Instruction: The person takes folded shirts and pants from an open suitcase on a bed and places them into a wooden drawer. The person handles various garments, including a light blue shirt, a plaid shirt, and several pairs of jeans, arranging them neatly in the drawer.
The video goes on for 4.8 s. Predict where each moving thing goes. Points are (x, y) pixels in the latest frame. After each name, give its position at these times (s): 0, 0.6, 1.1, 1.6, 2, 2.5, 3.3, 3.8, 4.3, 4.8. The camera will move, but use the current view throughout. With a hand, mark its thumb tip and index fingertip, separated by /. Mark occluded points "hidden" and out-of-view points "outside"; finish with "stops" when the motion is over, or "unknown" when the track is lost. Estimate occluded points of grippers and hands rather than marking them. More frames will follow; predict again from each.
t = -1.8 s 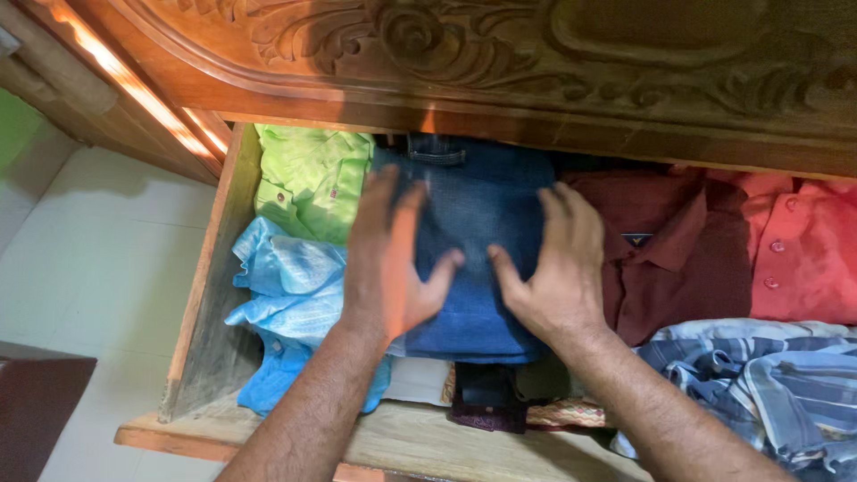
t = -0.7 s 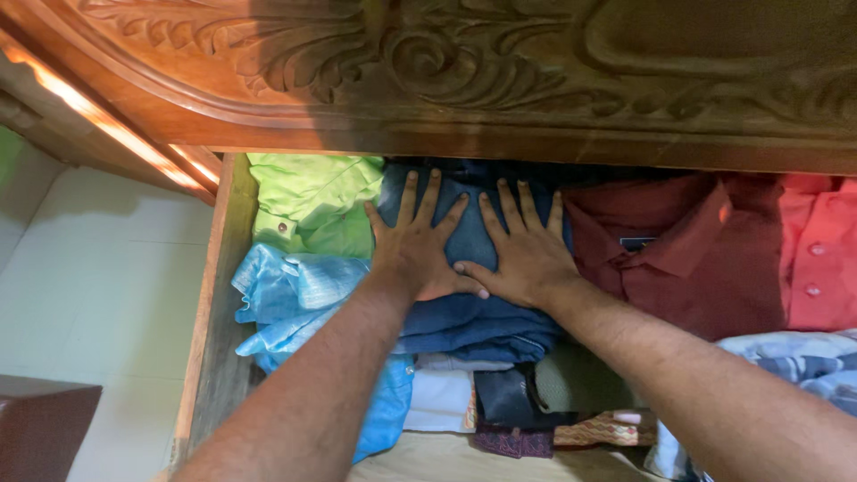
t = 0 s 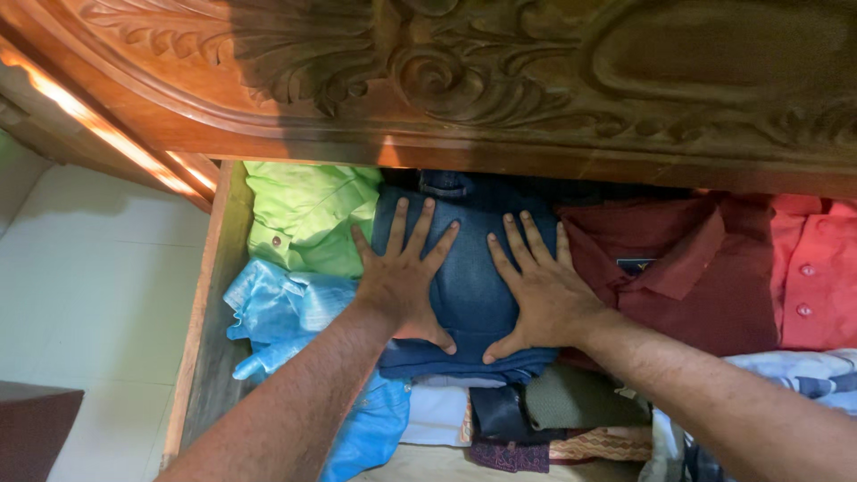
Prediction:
dark blue folded jeans: (469, 274) (472, 268) (439, 260) stops
left hand: (445, 356)/(456, 223) (452, 360)/(452, 230) (481, 400)/(438, 309) outside outside outside unknown
right hand: (489, 364)/(494, 234) (493, 367)/(497, 235) (504, 399)/(493, 286) outside/(441, 449) outside outside unknown

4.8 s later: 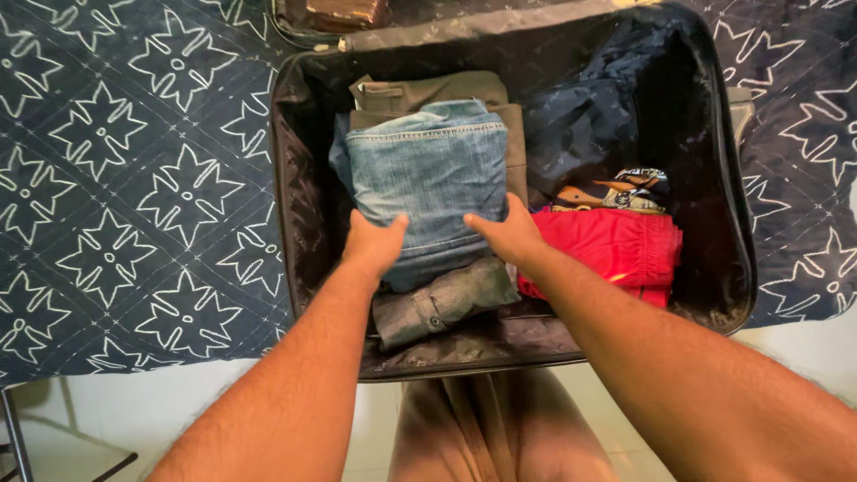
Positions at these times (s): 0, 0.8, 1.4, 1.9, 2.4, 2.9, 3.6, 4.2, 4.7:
light blue faded folded jeans: (428, 187) (439, 243) (512, 283) outside outside outside outside outside outside
left hand: (405, 219)/(360, 211) (385, 241)/(409, 238) (353, 236)/(432, 231) (605, 390)/(650, 348) outside outside outside outside outside
right hand: (471, 220)/(502, 196) (494, 227)/(476, 228) (706, 333)/(580, 229) outside/(827, 441) outside outside outside outside outside

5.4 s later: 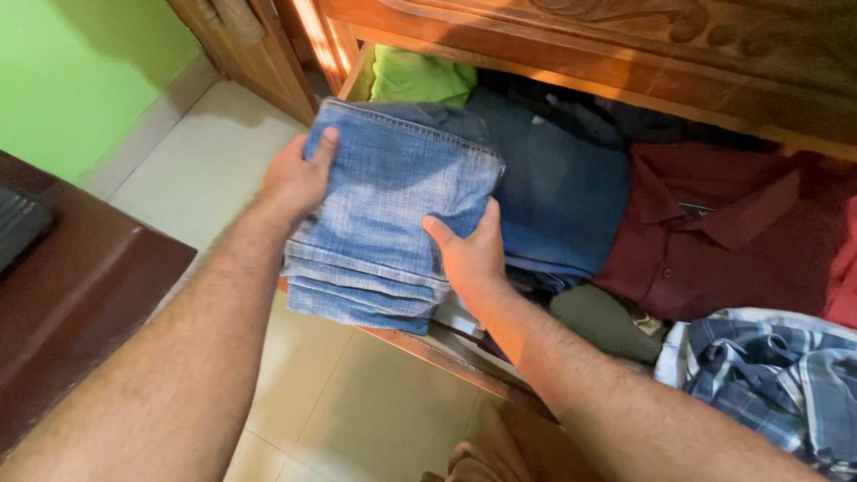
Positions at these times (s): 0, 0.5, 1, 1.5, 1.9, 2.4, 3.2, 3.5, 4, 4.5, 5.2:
light blue faded folded jeans: (388, 214) (398, 215) (397, 214) (397, 215) (382, 206) (366, 224) (366, 224) hidden hidden hidden hidden
left hand: (340, 135)/(327, 144) (395, 311)/(357, 198) (403, 303)/(362, 203) (403, 299)/(362, 205) (393, 274)/(363, 215) (272, 351)/(196, 295) outside outside outside outside outside
right hand: (428, 222)/(471, 199) (410, 295)/(411, 204) (415, 284)/(394, 194) (413, 282)/(391, 195) (405, 286)/(397, 194) (272, 364)/(275, 257) outside outside outside outside outside

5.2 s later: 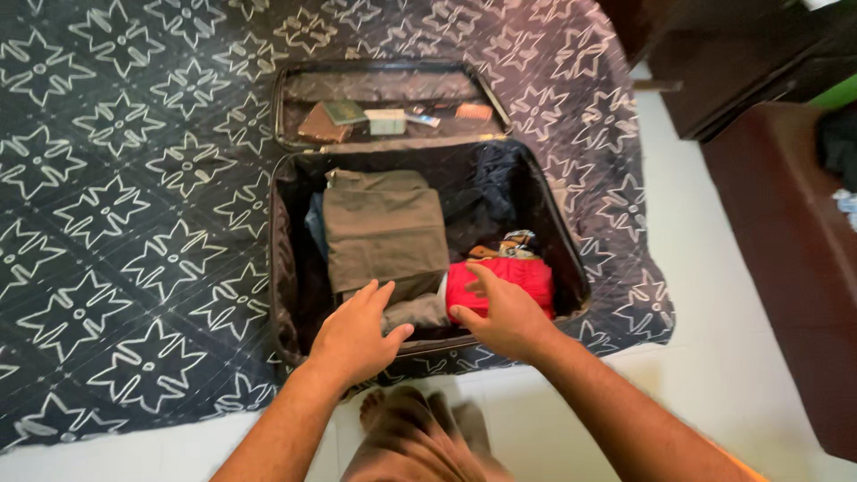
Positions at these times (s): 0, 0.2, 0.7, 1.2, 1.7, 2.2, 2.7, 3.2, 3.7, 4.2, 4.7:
grey-brown folded trousers: (384, 230) (384, 230) (384, 230) (382, 237) (386, 232) (376, 224) (363, 226) (437, 257) (676, 334) outside outside
left hand: (407, 328)/(385, 282) (395, 315)/(373, 278) (388, 295)/(363, 271) (382, 288)/(359, 264) (379, 286)/(356, 264) (380, 268)/(350, 258) (283, 227)/(313, 247) (317, 219)/(371, 224) (568, 234)/(623, 226) outside outside
right hand: (455, 312)/(471, 266) (447, 315)/(458, 280) (423, 297)/(422, 267) (426, 256)/(440, 233) (423, 247)/(421, 244) (396, 242)/(392, 229) (398, 230)/(373, 207) (551, 248)/(501, 231) outside/(795, 363) outside outside

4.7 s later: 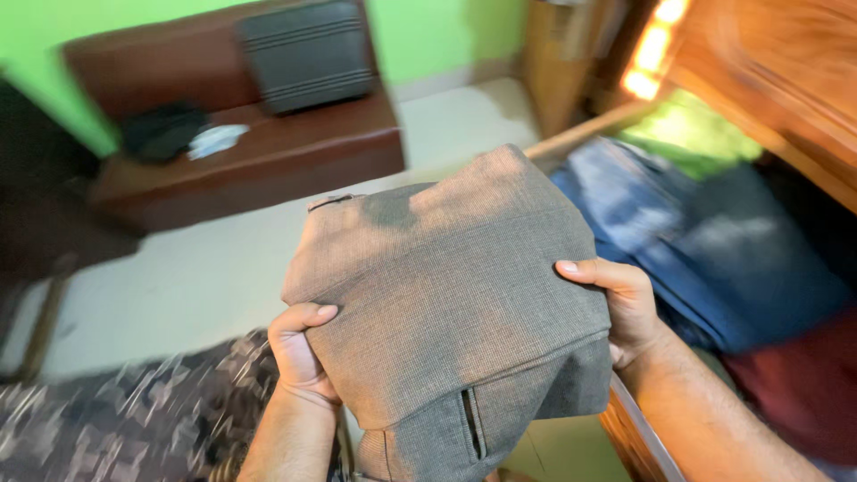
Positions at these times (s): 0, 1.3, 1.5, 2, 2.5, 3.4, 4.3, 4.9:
grey-brown folded trousers: (449, 308) (769, 296) (755, 294) (758, 269) (751, 273) (773, 272) (768, 253) (768, 253)
left hand: (323, 309)/(360, 268) (706, 238)/(712, 243) (691, 243)/(685, 253) (690, 262)/(681, 203) (649, 300)/(771, 245) (676, 310)/(776, 266) (714, 322)/(803, 249) outside
right hand: (567, 265)/(522, 259) (800, 403)/(791, 380) (787, 401)/(781, 391) (761, 404)/outside (677, 332)/(804, 300) (681, 331)/(793, 305) (700, 348)/outside outside

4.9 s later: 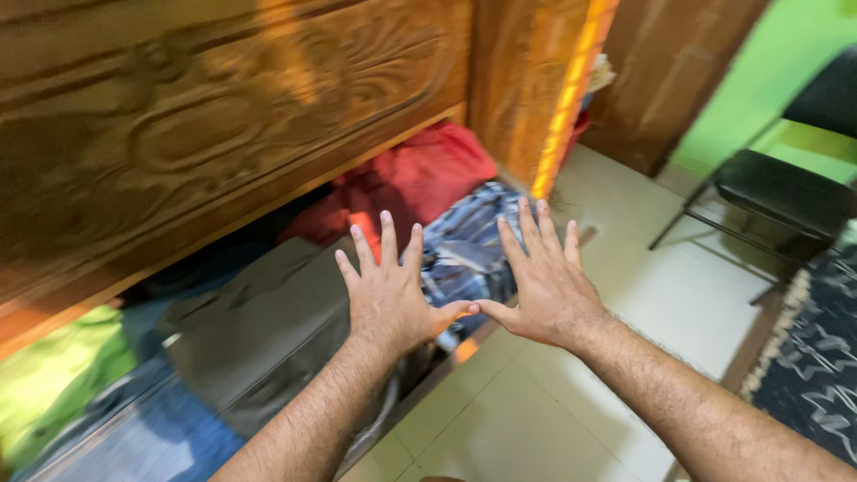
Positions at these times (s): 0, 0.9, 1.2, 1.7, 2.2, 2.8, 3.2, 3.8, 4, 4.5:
left hand: (479, 311)/(410, 223) (834, 375)/(790, 270) outside outside outside outside outside outside outside outside
right hand: (478, 309)/(503, 215) (825, 379)/outside outside outside outside outside outside outside outside outside

